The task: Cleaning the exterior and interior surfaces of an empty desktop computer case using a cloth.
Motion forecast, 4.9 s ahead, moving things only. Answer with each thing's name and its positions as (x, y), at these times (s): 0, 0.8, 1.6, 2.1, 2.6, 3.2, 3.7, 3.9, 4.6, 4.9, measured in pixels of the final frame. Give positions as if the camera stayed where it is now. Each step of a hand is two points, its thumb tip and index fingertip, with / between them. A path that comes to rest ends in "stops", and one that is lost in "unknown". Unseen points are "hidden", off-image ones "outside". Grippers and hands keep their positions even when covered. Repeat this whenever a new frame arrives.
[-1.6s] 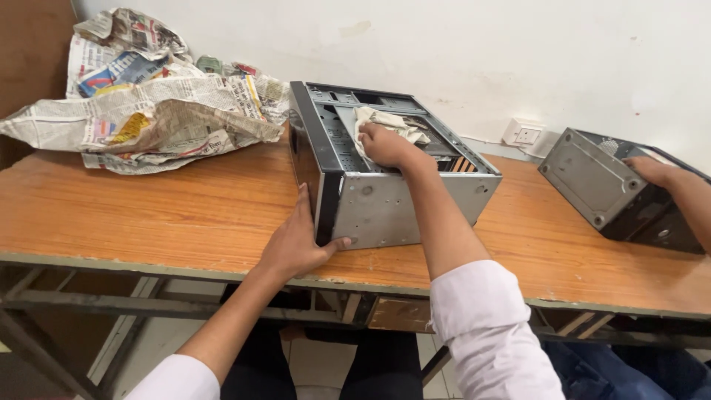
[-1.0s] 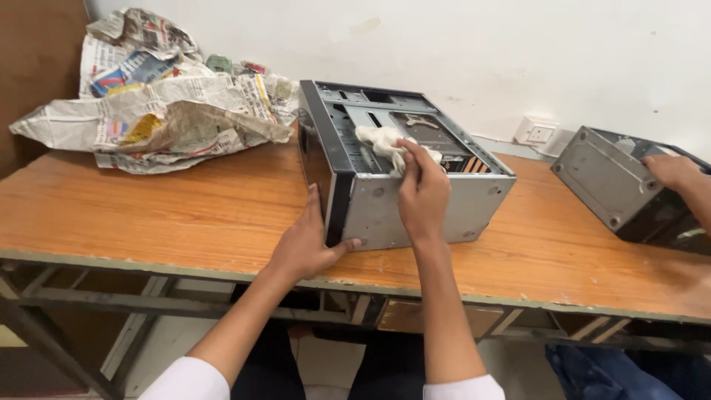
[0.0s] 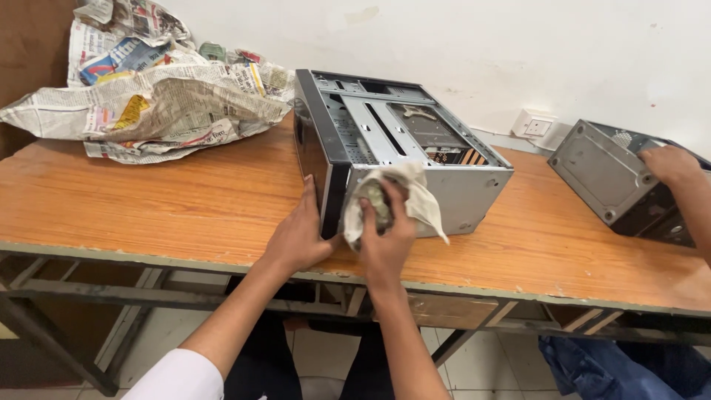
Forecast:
off-white cleaning cloth: (394, 200) (387, 192) (351, 140) (341, 127) (351, 136) (359, 158) (464, 175) (382, 173) (444, 163) (484, 169)
right hand: (364, 203)/(377, 183) (361, 201)/(359, 188) (339, 163)/(330, 150) (327, 137)/(320, 129) (335, 153)/(326, 138) (348, 208)/(333, 170) (423, 190)/(448, 155) (368, 208)/(369, 178) (435, 191)/(432, 162) (454, 189)/(468, 161)

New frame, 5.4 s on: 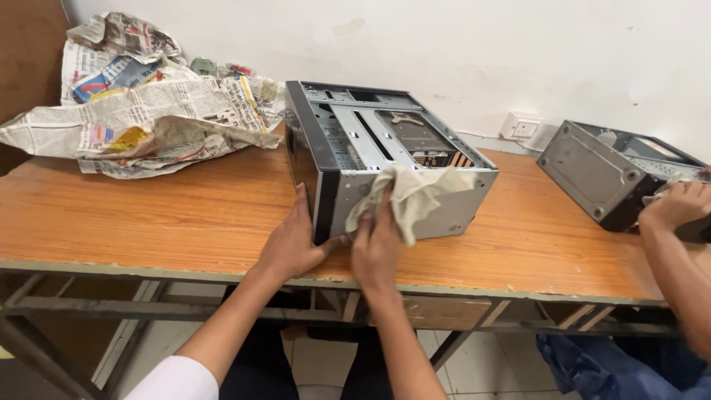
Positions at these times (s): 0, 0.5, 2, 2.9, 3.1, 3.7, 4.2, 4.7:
off-white cleaning cloth: (413, 196) (409, 183) (436, 208) (450, 205) (433, 203) (414, 192) (392, 169) (419, 174)
right hand: (366, 212)/(385, 183) (372, 215)/(379, 185) (395, 208)/(435, 196) (417, 195)/(453, 181) (383, 206)/(421, 186) (363, 208)/(391, 180) (361, 190)/(366, 162) (393, 188)/(396, 167)

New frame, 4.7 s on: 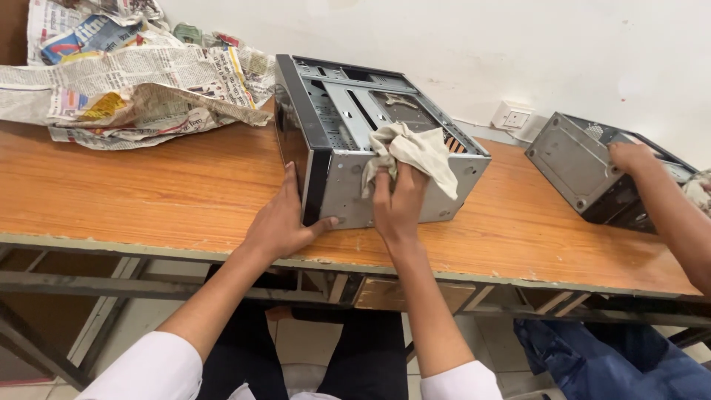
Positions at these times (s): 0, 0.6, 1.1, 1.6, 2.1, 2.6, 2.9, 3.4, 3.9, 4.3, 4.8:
off-white cleaning cloth: (411, 156) (390, 151) (378, 156) (399, 154) (430, 161) (387, 149) (393, 151) (423, 158) (413, 156) (399, 150) (388, 153)
right hand: (384, 169)/(388, 148) (365, 168)/(368, 145) (346, 175)/(350, 156) (373, 170)/(369, 156) (401, 167)/(400, 153) (367, 164)/(369, 146) (373, 173)/(375, 146) (404, 170)/(407, 151) (385, 167)/(384, 155) (383, 161)/(384, 144) (366, 172)/(367, 151)

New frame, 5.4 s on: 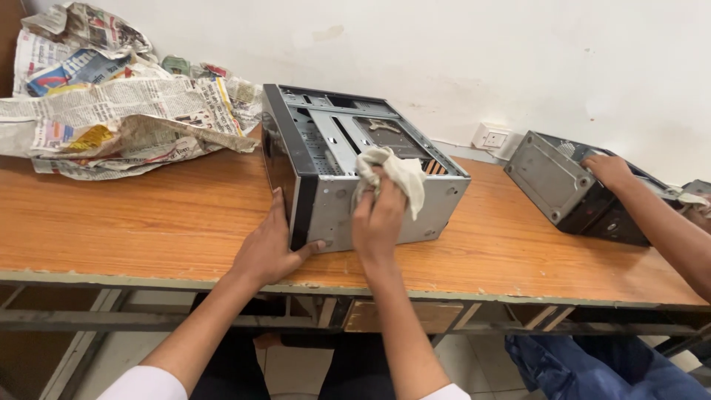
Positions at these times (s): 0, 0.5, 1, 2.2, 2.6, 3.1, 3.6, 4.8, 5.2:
off-white cleaning cloth: (392, 177) (375, 179) (377, 174) (399, 170) (379, 147) (370, 144) (364, 135) (369, 141) (368, 153)
right hand: (368, 187)/(368, 172) (346, 193)/(348, 170) (352, 188)/(356, 173) (380, 184)/(372, 173) (348, 153)/(349, 158) (337, 148)/(339, 150) (334, 143)/(338, 139) (339, 152)/(341, 142) (352, 163)/(351, 160)

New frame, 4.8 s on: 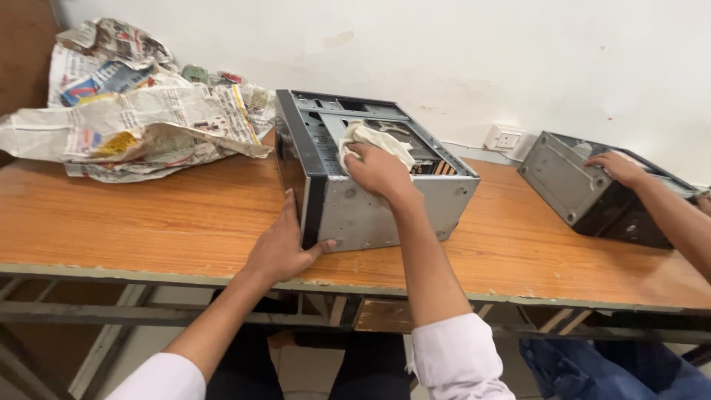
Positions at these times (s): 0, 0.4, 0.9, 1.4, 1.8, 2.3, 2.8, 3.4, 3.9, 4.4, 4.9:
off-white cleaning cloth: (378, 144) (374, 156) (423, 198) (369, 182) (358, 155) (353, 178) (324, 146) (338, 144) (354, 160) (351, 160) (353, 146)
left hand: (335, 244)/(284, 190) (334, 247)/(283, 191) (338, 245)/(276, 182) (280, 125)/(272, 123) (295, 121)/(286, 117) (325, 161)/(313, 145) (282, 120)/(281, 104) (333, 153)/(352, 133) (354, 173)/(375, 152) (359, 180)/(369, 166) (365, 172)/(356, 168)
right hand: (348, 156)/(350, 146) (359, 167)/(359, 164) (377, 207)/(397, 186) (323, 197)/(328, 167) (313, 167)/(315, 154) (377, 163)/(367, 148) (302, 233)/(397, 191) (308, 226)/(394, 192) (310, 227)/(395, 192) stops

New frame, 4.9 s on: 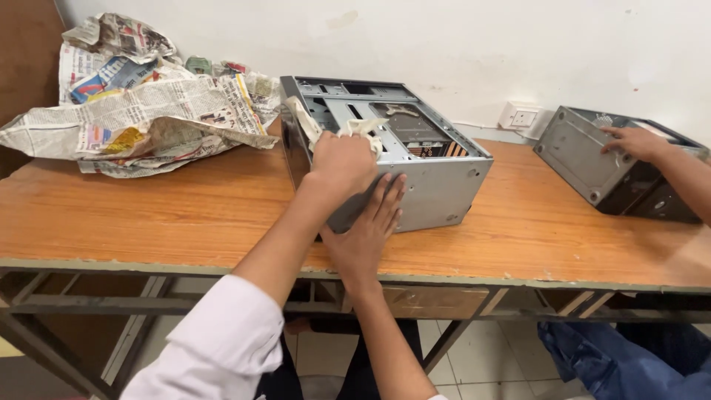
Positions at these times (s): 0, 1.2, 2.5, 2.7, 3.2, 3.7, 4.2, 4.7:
off-white cleaning cloth: (344, 130) (366, 138) (365, 148) (365, 148) (361, 142) (475, 165) (458, 192) (448, 228)
left hand: (366, 159)/(358, 155) (379, 150)/(371, 151) (372, 116)/(396, 116) (343, 106)/(370, 97) (307, 174)/(290, 151) (349, 227)/(285, 166) (343, 226)/(287, 167) (341, 233)/(300, 165)
right hand: (315, 214)/(391, 176) (314, 214)/(395, 178) (342, 200)/(403, 171) (349, 147)/(400, 108) (360, 146)/(370, 154) (506, 181)/(493, 176) (477, 208)/(463, 220) (485, 240)/(477, 237)

